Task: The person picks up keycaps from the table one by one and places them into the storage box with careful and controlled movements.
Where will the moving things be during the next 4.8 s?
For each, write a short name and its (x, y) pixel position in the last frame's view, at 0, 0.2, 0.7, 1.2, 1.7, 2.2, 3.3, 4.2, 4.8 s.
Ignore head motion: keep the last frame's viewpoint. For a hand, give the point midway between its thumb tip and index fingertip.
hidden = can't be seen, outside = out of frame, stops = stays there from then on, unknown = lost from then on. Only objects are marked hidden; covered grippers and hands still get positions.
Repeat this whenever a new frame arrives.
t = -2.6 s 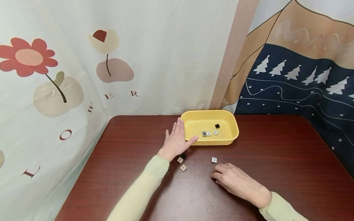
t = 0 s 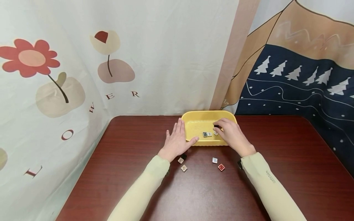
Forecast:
black keycap: (217, 126) (215, 127) (210, 131) stops
right hand: (209, 127) (208, 127) (206, 127) (209, 126) (211, 132) (211, 141) (211, 163) (213, 171) (214, 172)

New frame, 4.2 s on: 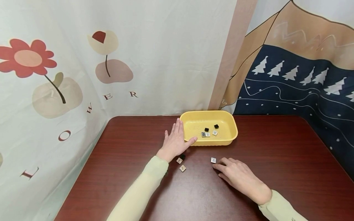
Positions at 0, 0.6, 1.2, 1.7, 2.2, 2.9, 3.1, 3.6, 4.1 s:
red keycap: hidden hidden hidden (222, 160) (224, 153) (222, 139) (221, 134) (219, 125) (215, 124)
right hand: (211, 171) (213, 172) (214, 169) (216, 162) (217, 153) (215, 140) (213, 135) (212, 126) (208, 125)

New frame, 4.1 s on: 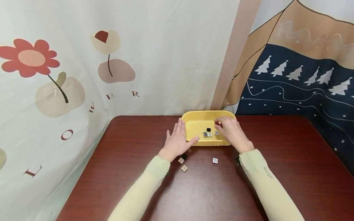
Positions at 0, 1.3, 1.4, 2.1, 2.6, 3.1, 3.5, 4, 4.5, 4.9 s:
right hand: (210, 125) (209, 124) (210, 124) (211, 134) (209, 146) (205, 158) (203, 165) (205, 164) (208, 164) (210, 165)

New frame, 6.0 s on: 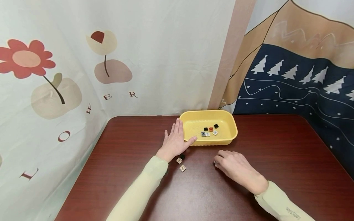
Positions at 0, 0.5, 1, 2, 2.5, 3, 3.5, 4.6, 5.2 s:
white keycap: (214, 163) (216, 158) (221, 147) (220, 130) (217, 128) (215, 128) (212, 134) stops
right hand: (211, 165) (211, 160) (215, 148) (214, 131) (211, 127) (209, 129) (208, 133) (224, 125) (225, 129)

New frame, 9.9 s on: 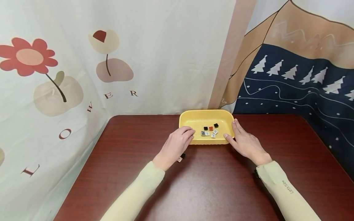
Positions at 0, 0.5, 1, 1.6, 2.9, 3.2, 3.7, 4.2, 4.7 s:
left hand: (190, 135) (191, 127) (190, 132) (191, 132) (173, 139) (174, 146) (174, 159) stops

